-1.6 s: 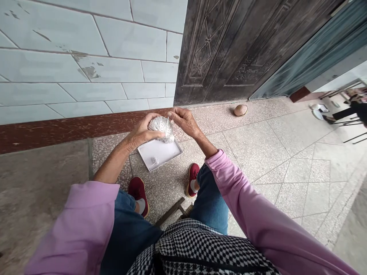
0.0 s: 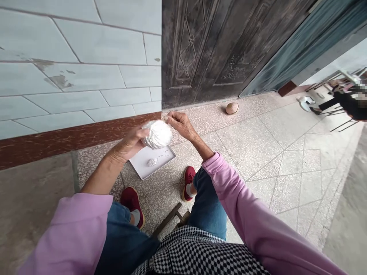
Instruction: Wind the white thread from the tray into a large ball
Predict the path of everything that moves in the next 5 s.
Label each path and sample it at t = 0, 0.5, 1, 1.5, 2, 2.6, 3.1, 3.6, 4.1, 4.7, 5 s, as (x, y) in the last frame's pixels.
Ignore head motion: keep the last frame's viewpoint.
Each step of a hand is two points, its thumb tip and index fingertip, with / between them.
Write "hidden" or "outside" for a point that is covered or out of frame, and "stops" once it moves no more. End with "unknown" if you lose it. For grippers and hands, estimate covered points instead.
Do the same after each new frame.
large white thread ball: (157, 134) (152, 119) (155, 134) (149, 117) (158, 126) (141, 119) (143, 125) (154, 133) (148, 125) (148, 134) (154, 133)
left hand: (154, 129)/(158, 125) (158, 120)/(148, 111) (158, 138)/(158, 126) (154, 118)/(149, 112) (164, 128)/(159, 120) (141, 118)/(144, 110) (153, 129)/(142, 118) (162, 135)/(158, 126) (148, 125)/(151, 117) (155, 136)/(149, 127) (154, 131)/(158, 124)
right hand: (152, 112)/(169, 123) (159, 130)/(163, 136) (149, 111)/(164, 124) (154, 131)/(157, 136) (158, 117)/(168, 125) (149, 123)/(154, 131) (145, 115)/(158, 128) (147, 110)/(163, 123) (153, 116)/(161, 124) (144, 113)/(160, 127) (147, 110)/(166, 123)

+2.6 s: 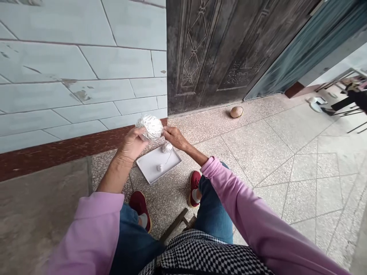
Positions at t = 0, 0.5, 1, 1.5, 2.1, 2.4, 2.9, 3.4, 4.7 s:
large white thread ball: (150, 128) (152, 133) (162, 140) (157, 133) (157, 141) (162, 140) (153, 127) (149, 134) (152, 130)
left hand: (150, 127)/(153, 120) (161, 137)/(151, 127) (169, 142)/(165, 133) (156, 133)/(159, 125) (163, 143)/(158, 135) (162, 138)/(165, 131) (151, 127)/(155, 119) (159, 141)/(148, 128) (154, 130)/(151, 124)
right hand: (157, 131)/(162, 138) (154, 124)/(165, 135) (155, 119)/(170, 131) (161, 124)/(169, 132) (153, 123)/(167, 134) (155, 120)/(173, 130) (161, 129)/(166, 134) (150, 134)/(165, 141) (161, 133)/(164, 137)

